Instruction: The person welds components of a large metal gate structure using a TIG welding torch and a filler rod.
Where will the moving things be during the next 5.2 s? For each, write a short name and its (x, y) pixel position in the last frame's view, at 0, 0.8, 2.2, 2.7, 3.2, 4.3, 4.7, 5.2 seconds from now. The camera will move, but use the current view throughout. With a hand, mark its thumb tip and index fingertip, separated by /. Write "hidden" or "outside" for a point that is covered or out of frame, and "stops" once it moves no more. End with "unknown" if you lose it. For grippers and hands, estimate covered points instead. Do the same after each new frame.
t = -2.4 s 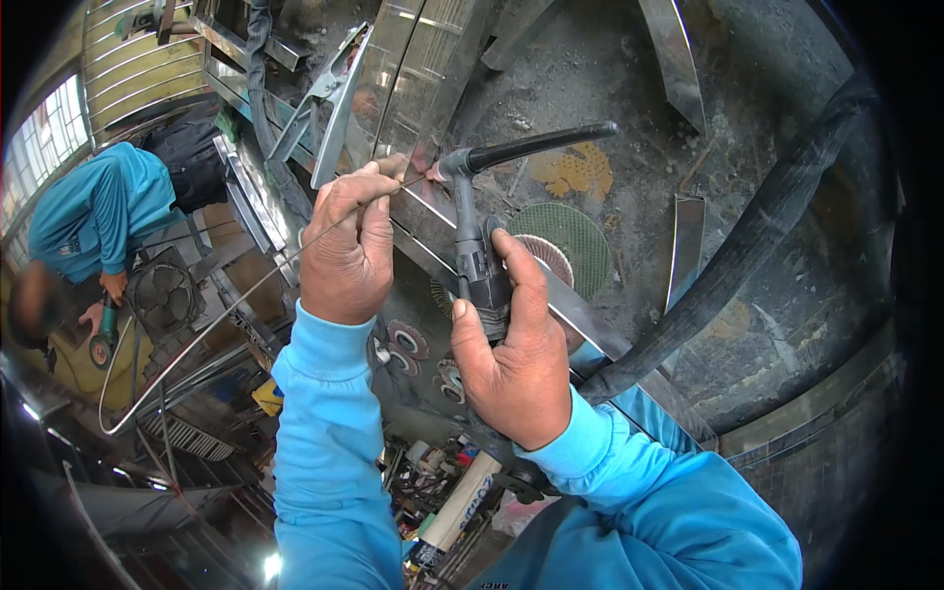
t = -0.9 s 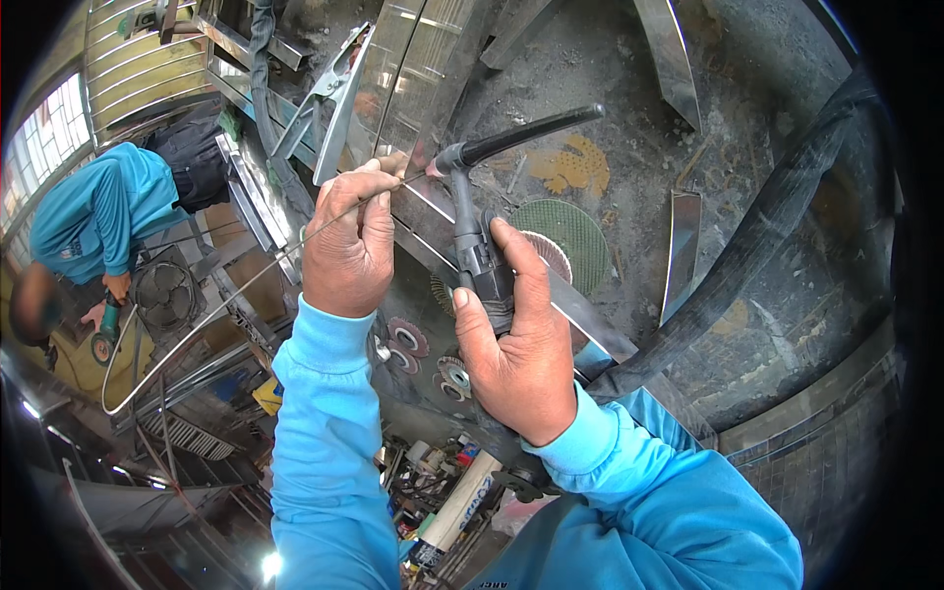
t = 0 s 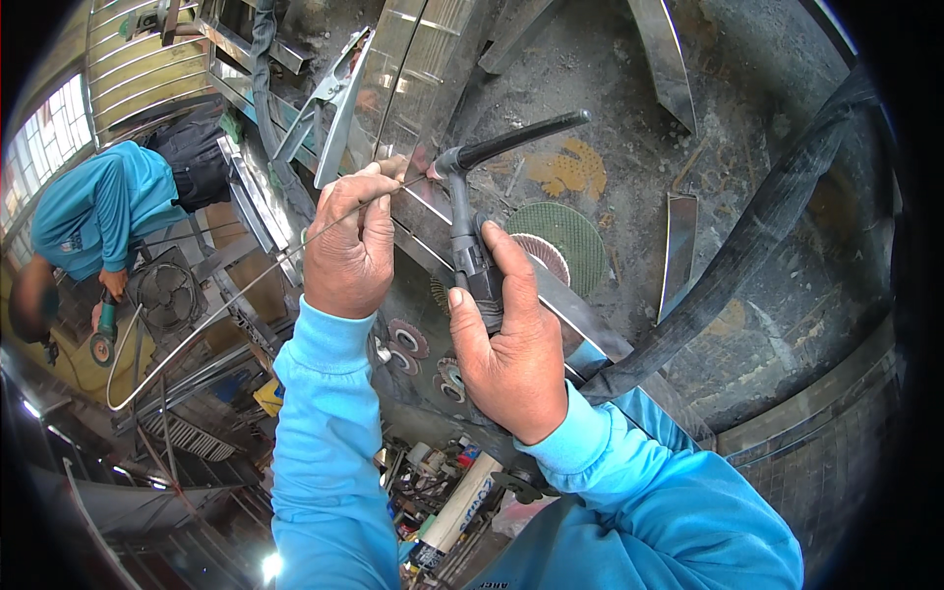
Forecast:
black TIG welding torch: (463, 232) (461, 233) outside outside outside outside outside outside
thin bent metal filler rod: (246, 288) (245, 287) hidden outside outside outside outside (380, 573)
left hand: (383, 195)/(394, 180) (382, 197)/(393, 182) outside/(440, 589) outside outside outside outside outside/(461, 589)
right hand: (461, 300)/(498, 223) (460, 300)/(495, 221) outside/(494, 589) outside outside outside outside outside

